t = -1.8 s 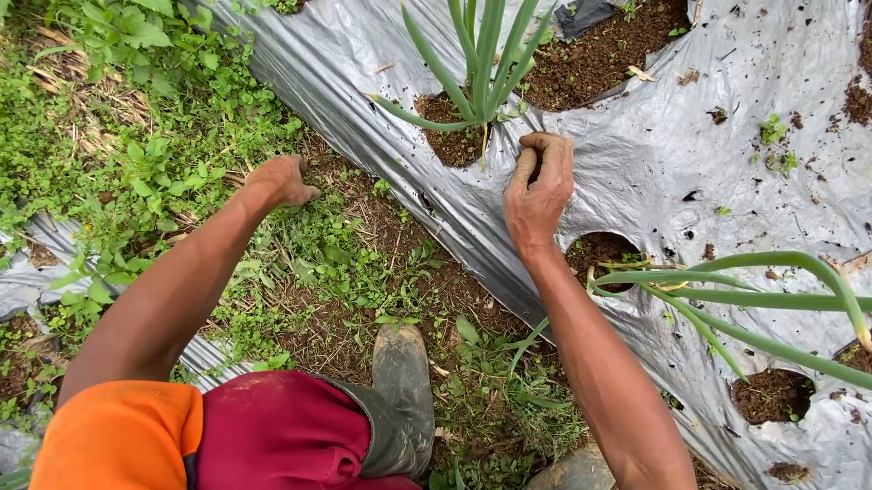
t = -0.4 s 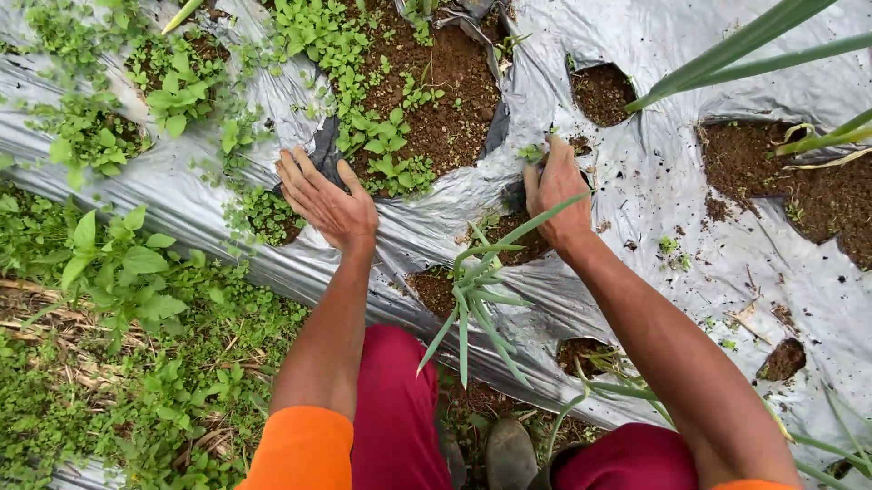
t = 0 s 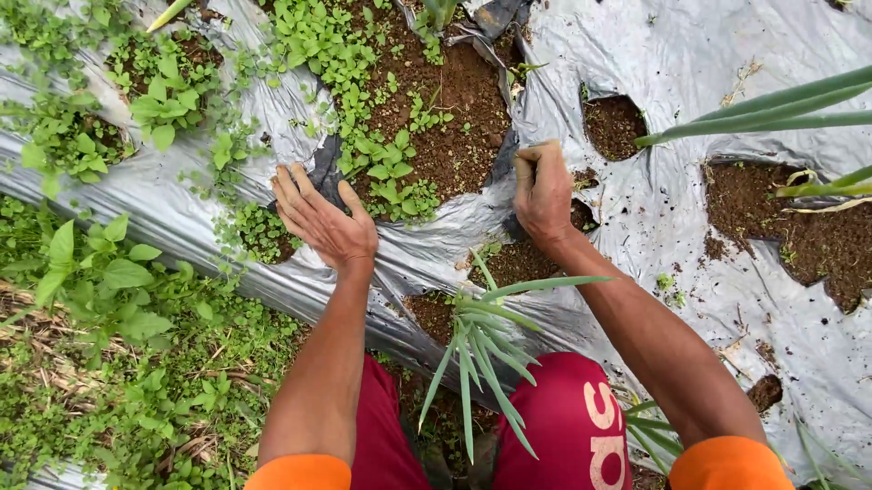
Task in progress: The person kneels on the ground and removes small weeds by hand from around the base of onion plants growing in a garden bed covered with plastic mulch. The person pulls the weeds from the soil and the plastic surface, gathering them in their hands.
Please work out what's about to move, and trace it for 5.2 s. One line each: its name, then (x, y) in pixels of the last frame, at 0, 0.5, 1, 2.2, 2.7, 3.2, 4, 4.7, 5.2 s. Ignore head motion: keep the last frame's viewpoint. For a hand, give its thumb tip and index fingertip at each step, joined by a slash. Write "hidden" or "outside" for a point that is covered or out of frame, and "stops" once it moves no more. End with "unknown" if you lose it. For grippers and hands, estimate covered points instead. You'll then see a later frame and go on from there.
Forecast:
bunch of small leafy weeds: (386, 166) (386, 166) (401, 170) (355, 150) (384, 50) (380, 63) (438, 37) (350, 54) (358, 8)
right hand: (520, 157)/(520, 156) (428, 144)/(428, 144) (409, 191)/(413, 191) (361, 133)/(353, 129) (360, 42)/(378, 49) (368, 60)/(364, 57) (426, 25)/(433, 19) (347, 54)/(351, 45) (361, 25)/outside

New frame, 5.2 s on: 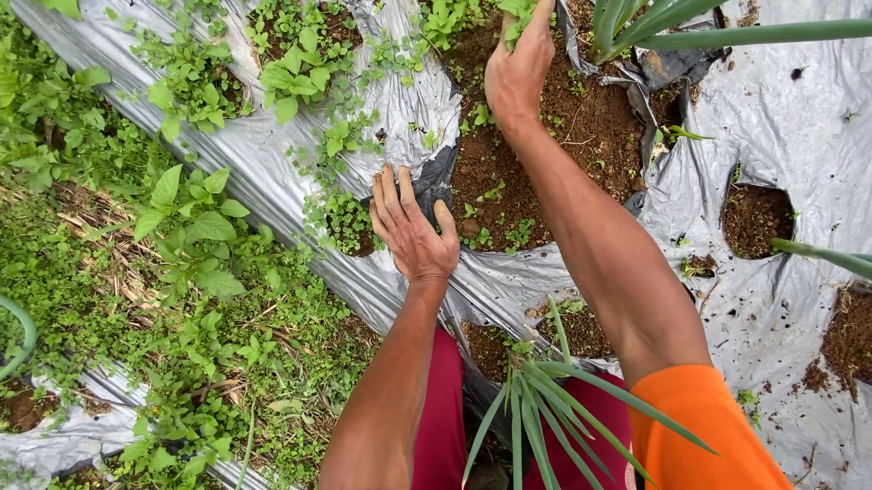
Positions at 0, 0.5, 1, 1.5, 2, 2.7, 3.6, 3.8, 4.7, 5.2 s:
bunch of small leafy weeds: (516, 16) (434, 32) (425, 40) (397, 54) (492, 20) (516, 53) (473, 49) (476, 88) (513, 163) (496, 57)
right hand: (514, 36)/outside (481, 31)/(446, 10) (419, 37)/(418, 7) (426, 58)/(400, 39) (473, 9)/outside (529, 69)/(522, 17) (483, 55)/(472, 42) (470, 94)/(459, 50) (492, 161)/(499, 128) (537, 81)/(508, 7)

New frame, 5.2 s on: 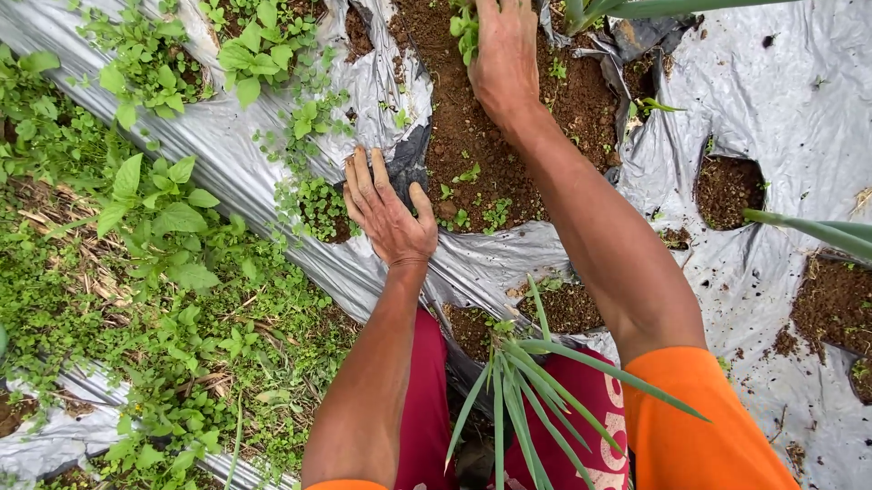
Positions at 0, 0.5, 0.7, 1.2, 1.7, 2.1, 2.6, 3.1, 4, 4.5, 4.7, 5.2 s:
bunch of small leafy weeds: (466, 33) (479, 101) (502, 172) (508, 122) (503, 153) (474, 186) (522, 222) (496, 206) (448, 232) (494, 161) (481, 191) (449, 231)
right hand: (509, 57)/outside (491, 91)/(474, 81) (489, 158)/(496, 140) (522, 117)/(514, 88) (493, 145)/(486, 126) (473, 174)/(472, 165) (526, 205)/(498, 194) (512, 191)/(483, 180) (454, 206)/(433, 211) (489, 136)/(483, 108) (467, 187)/(453, 150) (441, 210)/(434, 211)

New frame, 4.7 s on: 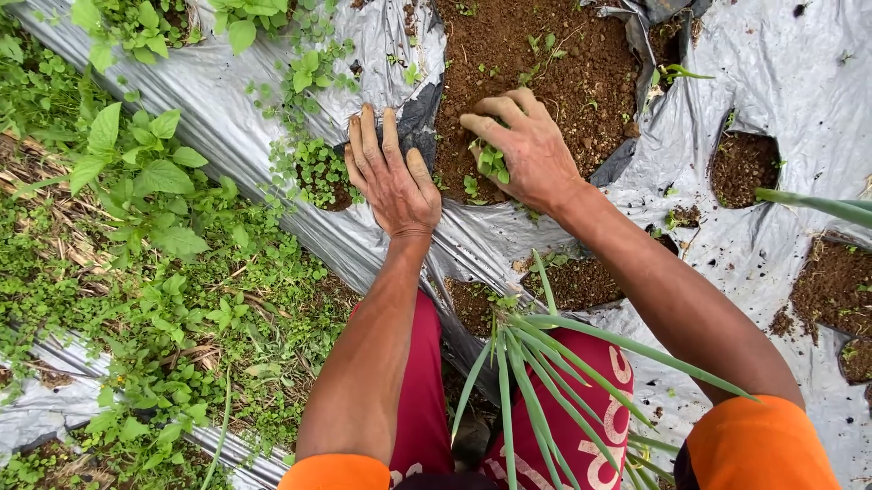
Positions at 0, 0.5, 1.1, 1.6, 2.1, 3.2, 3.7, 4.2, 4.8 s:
bunch of small leafy weeds: (490, 161) (455, 202) (484, 205) (527, 87) (535, 199) (615, 168) (622, 334) (535, 465) (357, 391)
left hand: (411, 151)/(386, 111) (409, 152)/(390, 110) (411, 153)/(391, 111) (413, 151)/(388, 111) (412, 151)/(391, 110) (417, 151)/(392, 115) (438, 224)/(412, 174) (337, 284)/(341, 262) (176, 374)/(190, 388)
right hand: (475, 157)/(464, 115) (447, 180)/(440, 181) (479, 183)/(457, 181) (525, 72)/(523, 27) (512, 189)/(512, 152) (580, 156)/(592, 145) (630, 313)/(621, 310) (548, 434)/(539, 438) (320, 413)/(376, 372)

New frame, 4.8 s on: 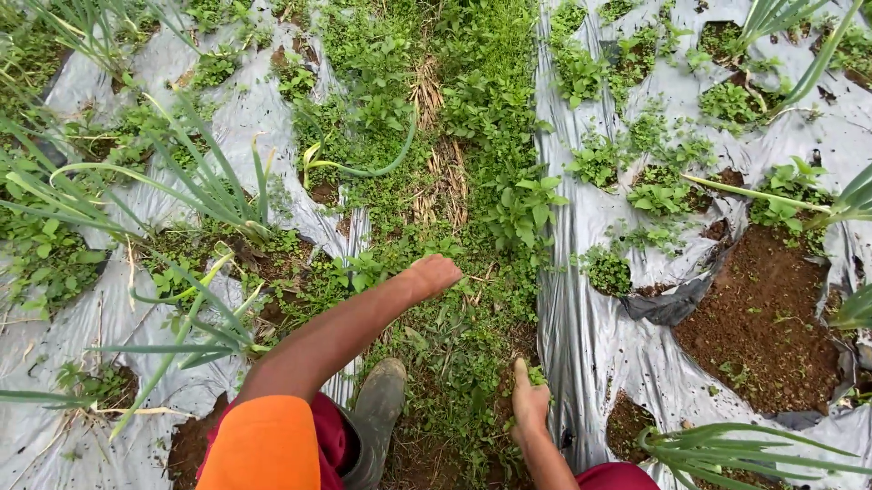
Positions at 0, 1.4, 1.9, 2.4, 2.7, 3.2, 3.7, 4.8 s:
bunch of clover-like and broadleaf weeds: (605, 268) (605, 268) (605, 268) (605, 268) (618, 283) (604, 261) (619, 272) (599, 260)
left hand: (436, 274)/(439, 285) (470, 257)/(480, 264) (584, 281)/(598, 261) (626, 285)/(627, 271) (618, 288)/(621, 287) (600, 270)/(610, 255) (605, 265)/(607, 280) (592, 272)/(603, 262)
right hand: (518, 360)/(539, 386) (518, 358)/(533, 358) (620, 350)/(622, 340) (636, 326)/(639, 322) (633, 325)/(638, 321) (637, 323)/(644, 318) stops

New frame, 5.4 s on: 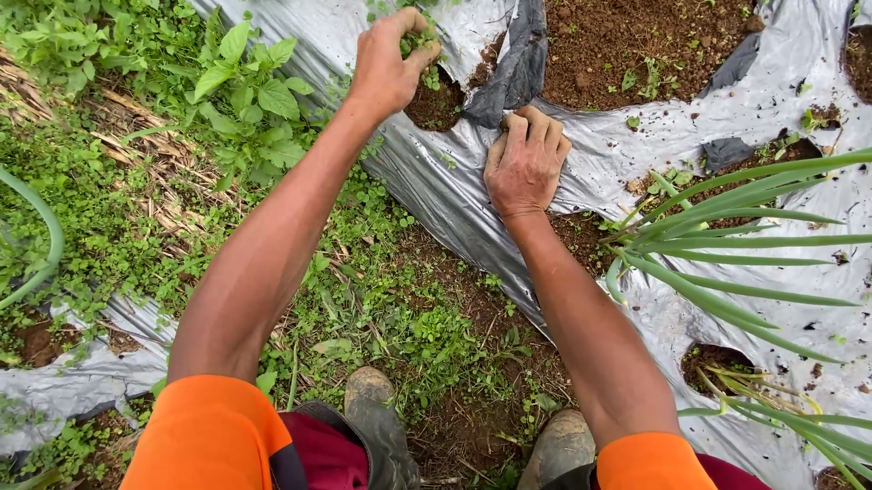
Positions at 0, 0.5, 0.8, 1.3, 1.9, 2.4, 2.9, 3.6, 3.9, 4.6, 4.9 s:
bunch of clover-like and broadleaf weeds: (417, 41) (389, 43) (386, 41) outside outside outside outside outside outside outside outside
left hand: (438, 50)/(435, 38) (425, 67)/(434, 76) (391, 50)/(372, 15) (408, 16)/outside outside (426, 4)/outside outside outside outside outside outside

